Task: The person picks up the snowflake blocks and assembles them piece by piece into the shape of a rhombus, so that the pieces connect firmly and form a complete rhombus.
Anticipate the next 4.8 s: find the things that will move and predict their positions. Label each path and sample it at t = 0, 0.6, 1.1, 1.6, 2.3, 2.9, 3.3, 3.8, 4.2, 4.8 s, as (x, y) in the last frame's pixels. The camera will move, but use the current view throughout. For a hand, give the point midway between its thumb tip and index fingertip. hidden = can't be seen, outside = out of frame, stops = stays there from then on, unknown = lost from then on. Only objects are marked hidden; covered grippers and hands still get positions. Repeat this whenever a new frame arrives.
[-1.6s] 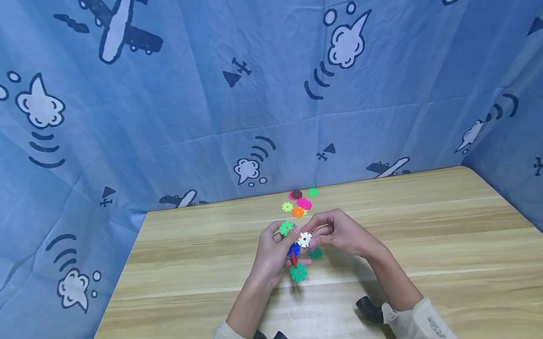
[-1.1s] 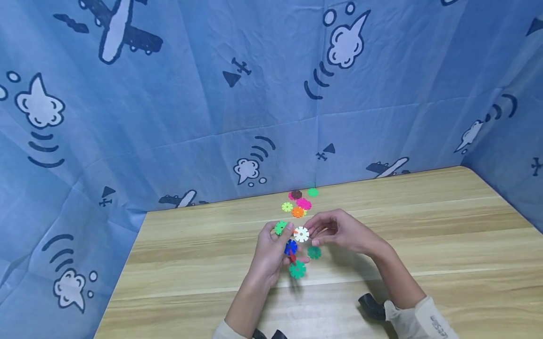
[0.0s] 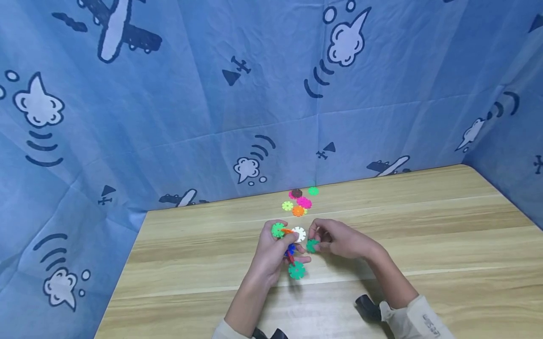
dark green snowflake block: (313, 247) (307, 237) (306, 235) (307, 234) (306, 233) (305, 235) (304, 231) (303, 230) (299, 231) (298, 229)
left hand: (302, 227) (291, 222) (289, 217) (291, 220) (295, 222) (294, 223) (292, 222) (290, 221) (286, 221) (285, 220)
right hand: (321, 244) (318, 237) (317, 238) (319, 236) (319, 234) (318, 235) (318, 232) (318, 232) (314, 233) (313, 230)

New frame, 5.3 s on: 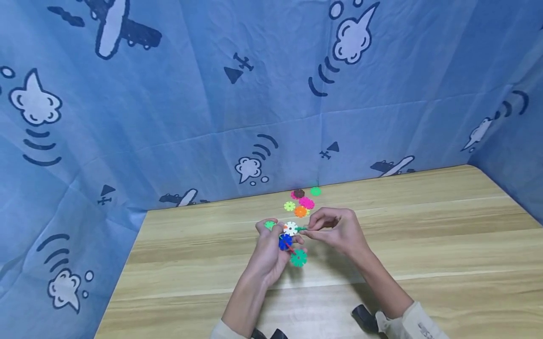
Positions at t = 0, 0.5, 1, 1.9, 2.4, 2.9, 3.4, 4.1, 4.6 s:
multicolored snowflake block assembly: (286, 241) (286, 240) (283, 239) (285, 239) (281, 236) (280, 234) stops
orange snowflake block: (300, 212) (300, 212) (300, 212) (306, 212) (307, 215) (315, 220) (311, 222) (310, 224) (307, 225)
left hand: (287, 222) (287, 220) (287, 218) (292, 217) (297, 219) stops
right hand: (316, 230) (312, 229) (318, 210) (310, 212) (315, 213) (324, 217) (320, 224) stops

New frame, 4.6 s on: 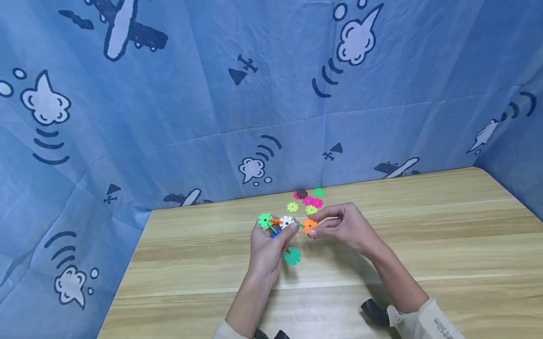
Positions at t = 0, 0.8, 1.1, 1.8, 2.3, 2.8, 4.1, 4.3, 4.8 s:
orange snowflake block: (310, 226) (311, 227) (313, 227) (313, 230) (312, 229) (311, 230) (308, 226) (305, 224) (301, 219)
left hand: (298, 222) (303, 226) (305, 228) (307, 230) (305, 229) (304, 229) (301, 224) (297, 222) (291, 217)
right hand: (319, 227) (318, 229) (320, 230) (320, 234) (318, 233) (317, 233) (313, 228) (314, 224) (317, 214)

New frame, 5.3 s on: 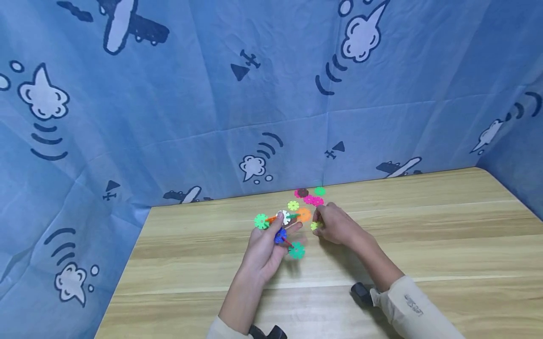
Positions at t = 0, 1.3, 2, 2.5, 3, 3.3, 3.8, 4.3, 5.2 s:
multicolored snowflake block assembly: (283, 232) (283, 221) (282, 218) stops
dark green snowflake block: (294, 217) (290, 208) (290, 206) (291, 205) (291, 205) (292, 206) (294, 208) (291, 207) (288, 207)
orange snowflake block: (304, 216) (301, 206) (300, 203) (301, 203) (300, 203) (302, 204) (304, 207) (301, 205) (297, 206)
left hand: (293, 214) (294, 214) (302, 224) (302, 221) (308, 229) (309, 231) (307, 228) (305, 227) (301, 223)
right hand: (323, 228) (326, 223) (324, 226) (324, 224) (324, 224) (324, 224) (323, 226) (320, 227) (321, 201)

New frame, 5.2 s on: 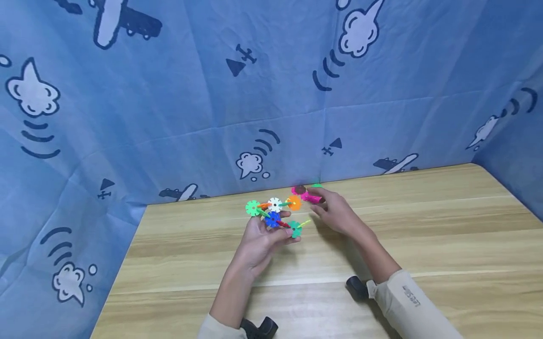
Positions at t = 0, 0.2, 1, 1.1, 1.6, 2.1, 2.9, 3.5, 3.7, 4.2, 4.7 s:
yellow snowflake block: (305, 223) (305, 223) (307, 221) (307, 225) (304, 223) (301, 224) (302, 236) (294, 228) stops
pink snowflake block: (315, 199) (314, 200) (316, 211) (316, 211) (309, 209) (305, 211) (304, 219) (297, 213) stops
pink snowflake block: (305, 197) (305, 197) (305, 197) (305, 197) (305, 197) (305, 197) (305, 197) (305, 197) (305, 197) (306, 198) (311, 210)
left hand: (298, 221) (299, 220) (299, 216) (297, 214) (284, 207) (285, 207) (291, 211) (281, 208) (281, 209) (285, 211) (286, 213)
right hand: (318, 198) (317, 199) (327, 209) (326, 208) (320, 211) (315, 214) (309, 217) (315, 209) (320, 206) (314, 197) (317, 210)

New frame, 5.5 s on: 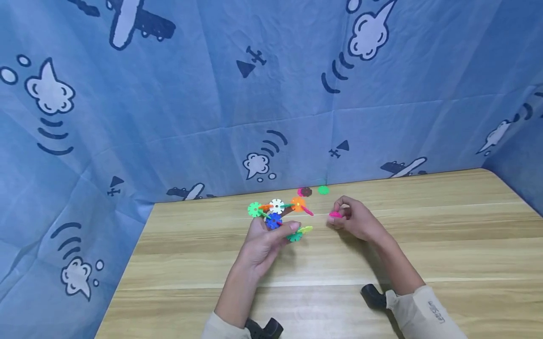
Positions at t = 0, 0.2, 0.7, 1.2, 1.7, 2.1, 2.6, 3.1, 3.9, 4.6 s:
pink snowflake block: (336, 215) (333, 220) (323, 218) (319, 217) (319, 218) (315, 222) (314, 224) (312, 223) (313, 222) (317, 226)
light green snowflake block: (323, 190) (323, 190) (323, 190) (323, 190) (323, 190) (323, 190) (323, 190) (323, 190) (322, 192) (326, 214)
right hand: (340, 218) (339, 220) (332, 218) (329, 218) (329, 219) (326, 224) (323, 227) (322, 225) (327, 193) (335, 216)

